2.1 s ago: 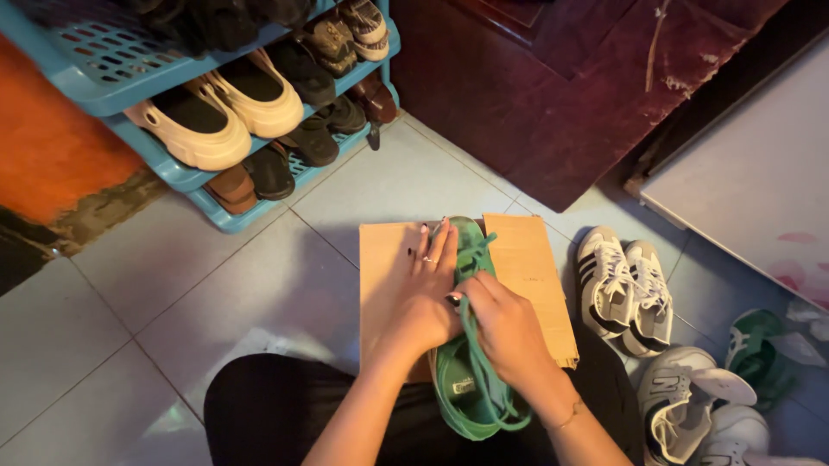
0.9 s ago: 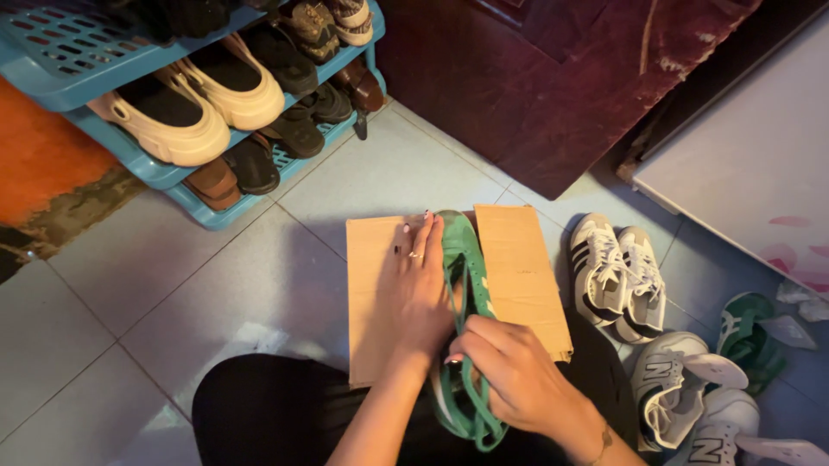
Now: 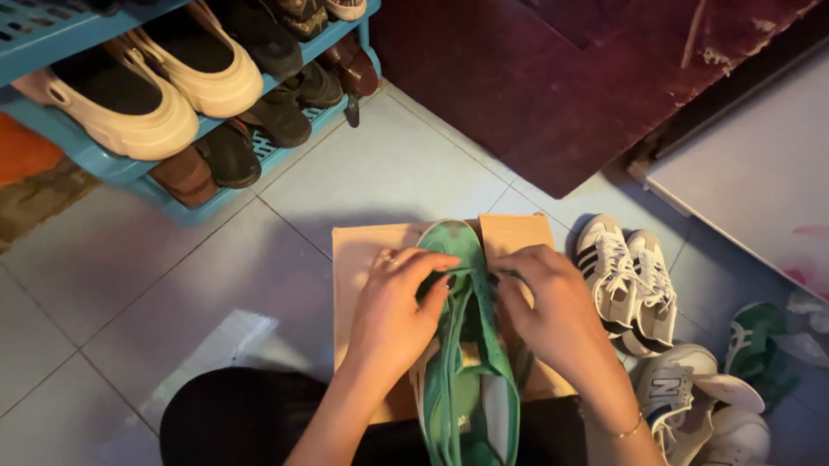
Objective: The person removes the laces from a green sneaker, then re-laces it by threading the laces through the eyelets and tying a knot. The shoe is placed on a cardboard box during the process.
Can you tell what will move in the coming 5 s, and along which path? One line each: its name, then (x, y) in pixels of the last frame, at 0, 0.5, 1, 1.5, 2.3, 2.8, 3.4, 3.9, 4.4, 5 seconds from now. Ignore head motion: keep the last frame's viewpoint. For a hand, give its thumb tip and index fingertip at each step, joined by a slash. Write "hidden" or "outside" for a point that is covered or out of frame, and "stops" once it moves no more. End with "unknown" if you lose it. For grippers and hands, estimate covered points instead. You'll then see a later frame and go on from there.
green sneaker with white stripes: (464, 349) (464, 347) (459, 357) (452, 359) (452, 357) (452, 360) (451, 367) (455, 362) (449, 358) (463, 351)
green shoelace: (448, 349) (452, 352) (453, 375) (438, 373) (438, 372) (433, 374) (433, 381) (437, 370) (432, 367) (435, 357)
left hand: (443, 283)/(451, 264) (457, 275)/(461, 269) (434, 265)/(441, 264) (431, 267)/(438, 252) (444, 253)/(443, 256) (446, 246)/(439, 249) (445, 270)/(448, 260) (450, 259)/(443, 252) (451, 253)/(449, 253) (459, 247)/(448, 252)
right hand: (504, 286)/(497, 262) (501, 332)/(511, 308) (497, 346)/(489, 324) (462, 308)/(473, 309) (460, 303)/(472, 296) (454, 290)/(469, 292) (454, 301)/(471, 291) (491, 322)/(476, 290) (467, 290)/(478, 293) (481, 278)/(483, 280)

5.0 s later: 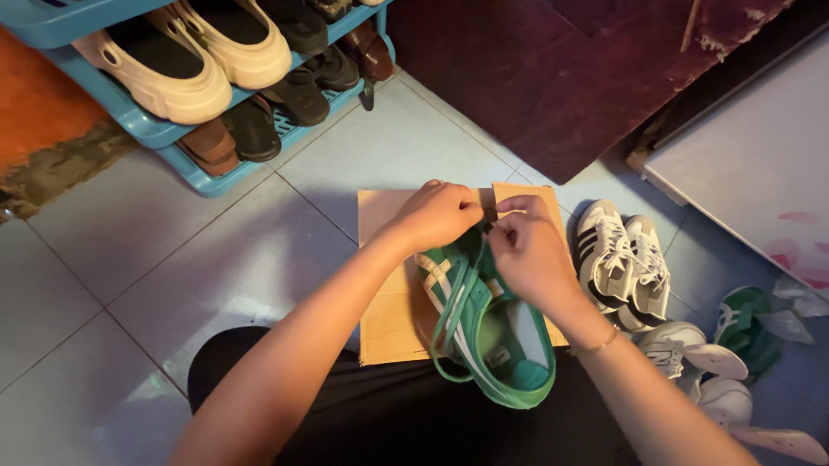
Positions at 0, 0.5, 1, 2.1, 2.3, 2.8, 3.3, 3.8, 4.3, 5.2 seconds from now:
green sneaker with white stripes: (477, 300) (468, 302) (463, 303) (477, 300) (472, 300) (477, 300) (490, 312) stops
green shoelace: (449, 311) (447, 313) (445, 313) (444, 301) (444, 288) (446, 285) (446, 295) (437, 318) (439, 349) hidden
left hand: (472, 211)/(462, 217) (470, 213)/(461, 214) (471, 214)/(465, 209) (467, 214)/(457, 216) (470, 213)/(458, 209) (470, 211)/(455, 209) (443, 323)/(408, 297) (432, 343)/(421, 322) (430, 350)/(451, 339) unknown
right hand: (494, 236)/(495, 239) (479, 249)/(487, 246) (483, 242)/(481, 223) (485, 240)/(478, 228) (482, 248)/(472, 242) (475, 257)/(469, 269) (563, 283)/(563, 272) (548, 344)/(544, 329) outside unknown

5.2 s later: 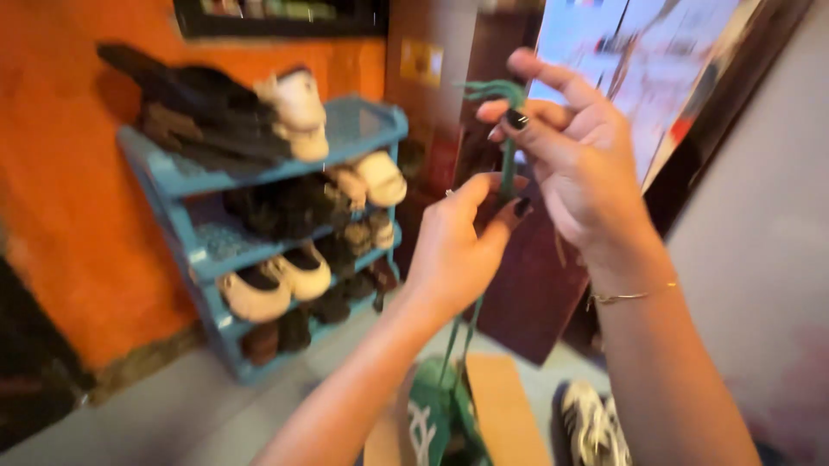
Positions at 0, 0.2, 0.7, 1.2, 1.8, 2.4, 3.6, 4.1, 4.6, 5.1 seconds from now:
green shoelace: (503, 188) (475, 224) (473, 195) (484, 215) (473, 379) (356, 449) (436, 394) (436, 396) (438, 401) (431, 394)
left hand: (507, 204)/(514, 183) (508, 103)/(521, 102) (499, 39)/(516, 45) (518, 75)/(537, 66) (444, 402)/(455, 374) outside (365, 404)/(369, 391) (360, 428)/(364, 413) (368, 437)/(370, 402) (424, 428)/(422, 403)
right hand: (521, 118)/(522, 65) (526, 57)/(524, 7) (558, 23)/outside (506, 150)/(495, 147) (485, 374)/(466, 355) (441, 391)/(427, 381) (514, 381)/(512, 389) (516, 398)/(512, 392) (499, 428)/(495, 419) (492, 461)/(487, 452)

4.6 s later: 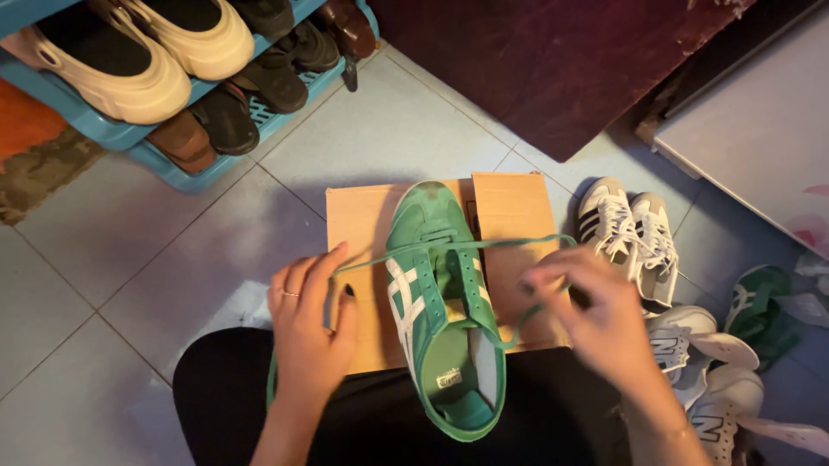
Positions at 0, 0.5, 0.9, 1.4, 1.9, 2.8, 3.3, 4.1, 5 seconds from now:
green sneaker with white stripes: (443, 308) (443, 308) (464, 307) (464, 288) (464, 286) (456, 304) (459, 313) (463, 310) (459, 305)
green shoelace: (447, 245) (438, 244) (460, 247) (458, 233) (375, 253) (457, 221) (470, 231) (496, 237) (485, 232)
left hand: (348, 293)/(345, 252) (427, 295)/(425, 264) (437, 273)/(436, 257) (454, 254)/(434, 234) (452, 247)/(437, 222) (450, 242)/(433, 209) (444, 269)/(442, 234) (455, 263)/(453, 214) (342, 340)/(339, 305)
right hand: (534, 285)/(530, 273) (523, 343)/(518, 332) (498, 246)/(494, 241) (494, 240)/(487, 227) (490, 241)/(466, 219) (476, 290)/(470, 250) (475, 255)/(489, 260) (491, 283)/(507, 267) (491, 295)/(509, 280)

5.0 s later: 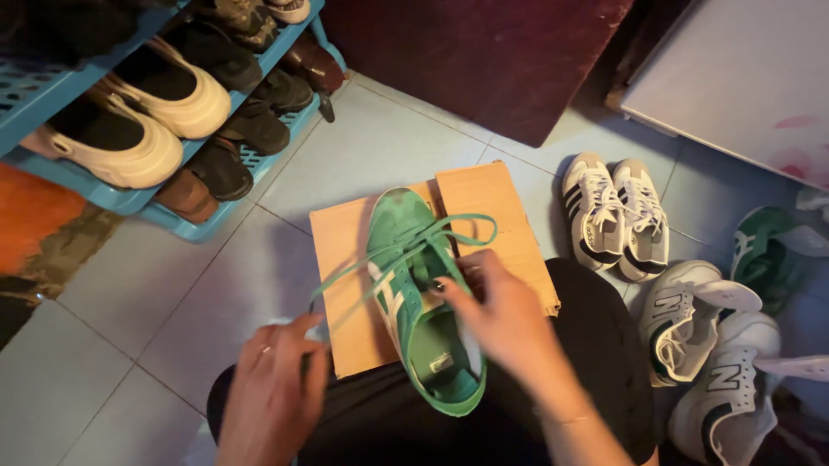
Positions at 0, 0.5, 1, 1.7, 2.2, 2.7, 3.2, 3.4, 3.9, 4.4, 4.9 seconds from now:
green sneaker with white stripes: (422, 300) (434, 305) (434, 304) (426, 304) (412, 302) (412, 301) (413, 306) (406, 300) stops
green shoelace: (434, 232) (448, 232) (452, 230) (433, 241) (368, 333) (369, 370) (415, 343) (415, 298) (337, 268) (442, 226) (337, 264)
left hand: (319, 348)/(309, 316) (417, 261)/(409, 232) (419, 258)/(417, 229) (413, 273)/(407, 250) (356, 380)/(348, 355) outside/(316, 454) outside (462, 425)/(468, 390) (445, 297)/(441, 258) (341, 274)/(332, 238) (325, 284)/(325, 269)
right hand: (448, 286)/(464, 270) (488, 227)/(494, 223) (507, 195)/(502, 213) (453, 275)/(465, 282) (452, 274)/(465, 285) (452, 273)/(466, 285) (455, 276)/(468, 285) (442, 289)/(461, 257) (478, 331)/(447, 279) (550, 175)/(547, 188) (405, 272)/(387, 242)

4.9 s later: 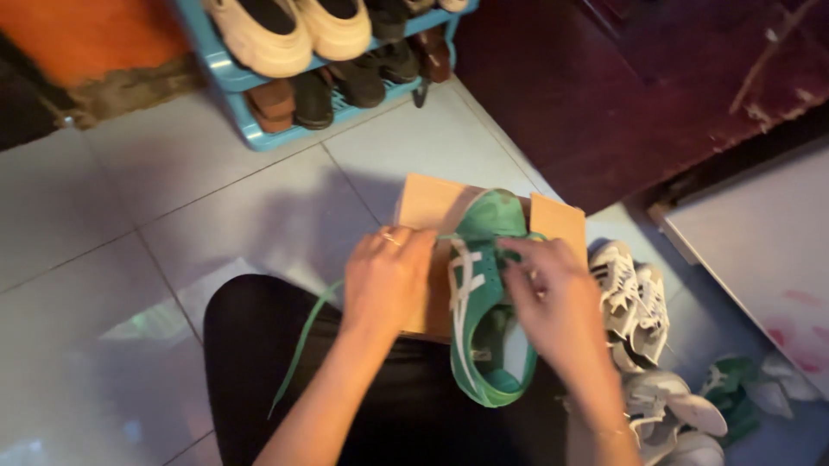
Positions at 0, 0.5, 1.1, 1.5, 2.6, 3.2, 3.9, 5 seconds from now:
green sneaker with white stripes: (490, 298) (489, 294) (493, 295) (496, 288) (490, 311) (490, 315) (492, 309) (484, 303)
green shoelace: (443, 238) (416, 236) (398, 241) (396, 254) (455, 229) (458, 234) (460, 240) (523, 272)
left hand: (423, 251)/(429, 237) (348, 270)/(354, 257) (246, 323)/(258, 327) (271, 326)/(289, 302) (482, 247)/(479, 237) (479, 263)/(478, 251) (476, 305)/(468, 255) (458, 319)/(442, 258)
right hand: (509, 273)/(506, 239) (492, 218)/(491, 218) (530, 190)/(537, 194) (512, 186)/(508, 189) (493, 270)/(497, 260) (488, 274)/(494, 258) (503, 273)/(510, 269) (637, 323)/(633, 325)

